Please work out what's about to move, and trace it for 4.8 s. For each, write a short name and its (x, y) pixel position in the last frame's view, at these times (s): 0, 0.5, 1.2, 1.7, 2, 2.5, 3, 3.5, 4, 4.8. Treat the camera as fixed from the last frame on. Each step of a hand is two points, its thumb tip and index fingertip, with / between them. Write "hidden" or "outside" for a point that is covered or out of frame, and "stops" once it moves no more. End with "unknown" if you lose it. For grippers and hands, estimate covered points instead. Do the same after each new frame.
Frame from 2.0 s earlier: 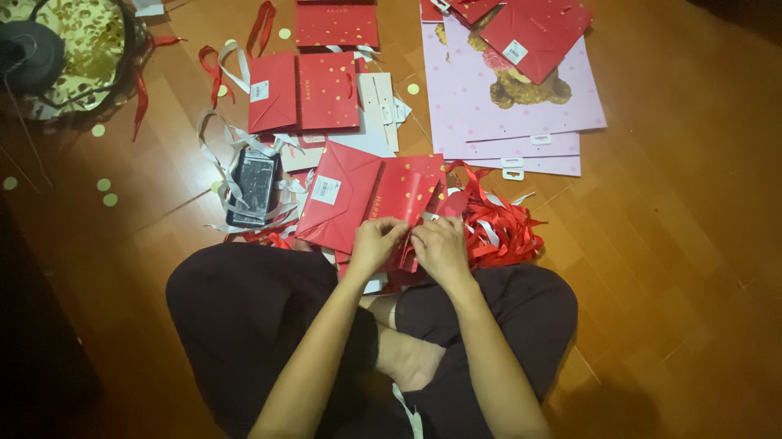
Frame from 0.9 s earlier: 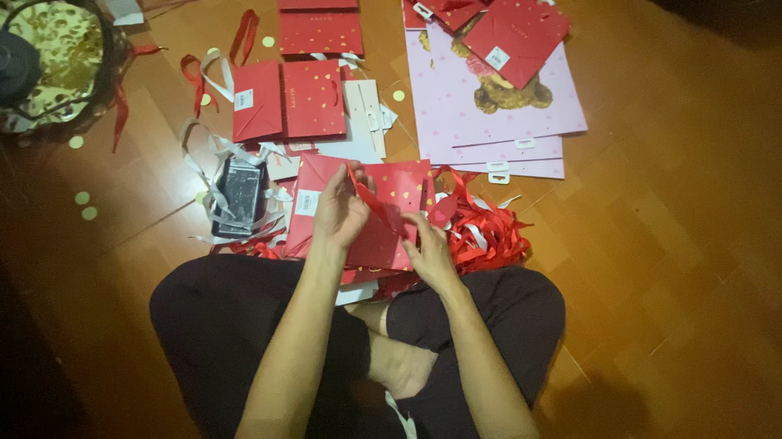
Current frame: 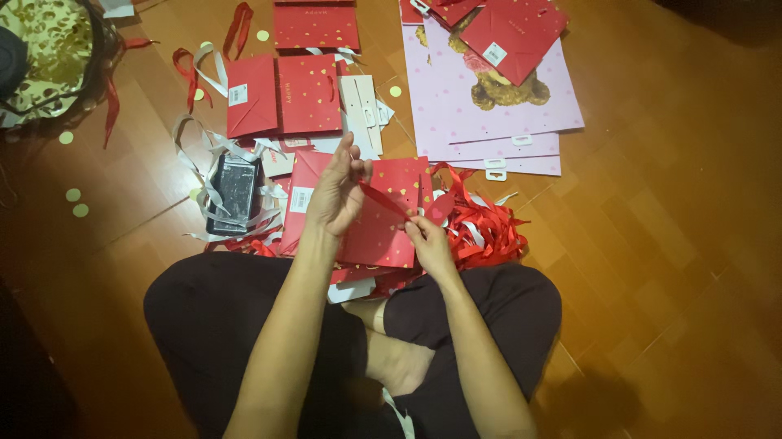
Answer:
red ribbon handle: (385, 201) (410, 209) (405, 205) (404, 208) (405, 208) (404, 208) (409, 206) (432, 206) (443, 209) hidden
left hand: (342, 155)/(349, 141) (414, 191)/(417, 184) (403, 199)/(404, 194) (401, 202)/(402, 199) (401, 205)/(398, 203) (399, 208)/(398, 207) (401, 195)/(394, 206) (370, 175)/(395, 199) (418, 227)/(400, 216) (398, 229)/(399, 188)
right hand: (408, 225)/(403, 227) (392, 233)/(400, 234) (410, 221)/(424, 199) (410, 221)/(419, 201) (410, 222)/(416, 199) (413, 222)/(411, 201) (414, 212)/(408, 208) (469, 196)/(466, 191) (489, 194)/(485, 190) (409, 241)/(396, 207)

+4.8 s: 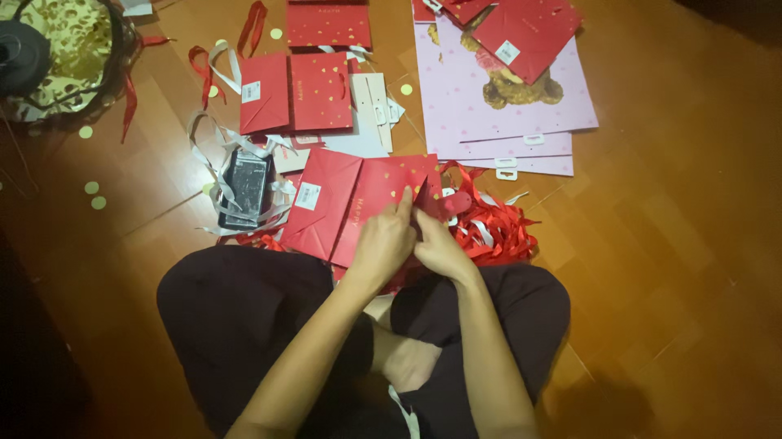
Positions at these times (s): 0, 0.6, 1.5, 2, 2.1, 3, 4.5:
red gift bag with gold hearts: (359, 210) (348, 200) (345, 120) stops
red gift bag with gold hearts: hidden (405, 230) (405, 230) (386, 209) stops
red ribbon handle: hidden hidden hidden hidden hidden (456, 237) (438, 224)
left hand: (403, 229)/(404, 189) (385, 204)/(370, 154) (404, 205)/(399, 171) (448, 243)/(419, 192) (447, 241)/(422, 192) (428, 232)/(430, 211) (426, 231)/(437, 223)
right hand: (414, 242)/(401, 208) (395, 246)/(432, 199) (410, 183)/(405, 170) (454, 204)/(472, 184) (454, 204)/(462, 188) (455, 232)/(461, 223) (449, 222)/(442, 218)

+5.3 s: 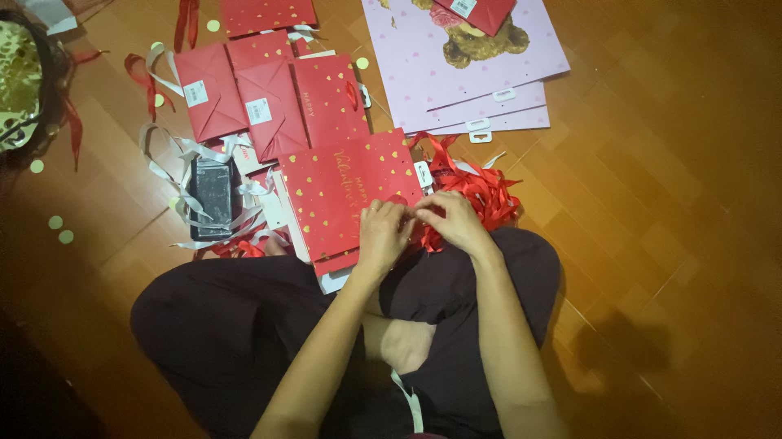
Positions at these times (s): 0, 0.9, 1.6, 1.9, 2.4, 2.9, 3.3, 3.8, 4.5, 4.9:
red ribbon handle: (412, 212) (424, 193) (402, 206) (404, 206) hidden hidden hidden (397, 203) (392, 185) (375, 172)
left hand: (413, 222)/(409, 217) (410, 215)/(402, 208) (408, 212)/(393, 189) (409, 212)/(397, 189) (390, 214)/(383, 200) (386, 201)/(387, 193) (387, 199)/(387, 190) (394, 200)/(390, 198) (367, 161)/(368, 160) (328, 139)/(331, 137)
right hand: (421, 214)/(420, 208) (439, 180)/(440, 178) (410, 200)/(411, 195) (412, 199)/(416, 195) (412, 199)/(416, 193) (409, 200)/(408, 189) (409, 200)/(410, 191) (412, 193)/(415, 187) (401, 201)/(401, 186) (403, 206)/(404, 193)

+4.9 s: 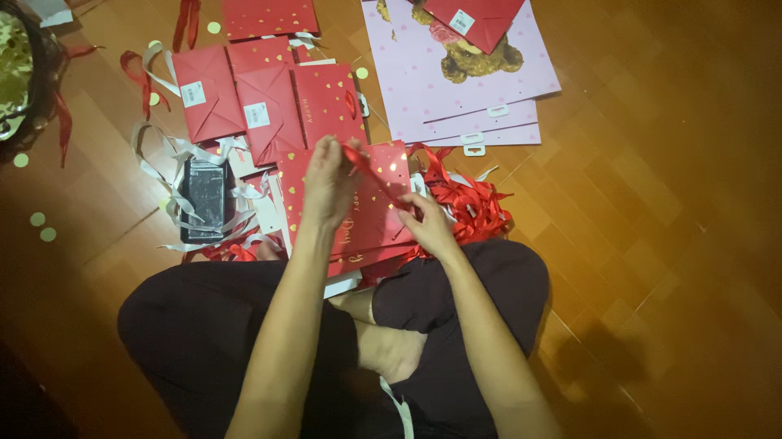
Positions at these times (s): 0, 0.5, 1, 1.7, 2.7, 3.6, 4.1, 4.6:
red ribbon handle: (376, 179) (368, 175) (356, 203) (393, 222) (384, 242) (400, 207) (444, 182) (443, 185)
left hand: (333, 145)/(336, 143) (318, 150)/(324, 149) (328, 152)/(331, 151) (385, 193)/(383, 193) (389, 194)/(392, 205) (384, 186)/(393, 206) (393, 198)/(396, 205) (420, 227)/(397, 213)
right hand: (401, 214)/(403, 201) (402, 206)/(402, 197) (399, 212)/(393, 216) (408, 212)/(405, 181) (406, 208)/(398, 200) (441, 185)/(437, 182) (485, 174)/(483, 170) (468, 172)/(462, 169)

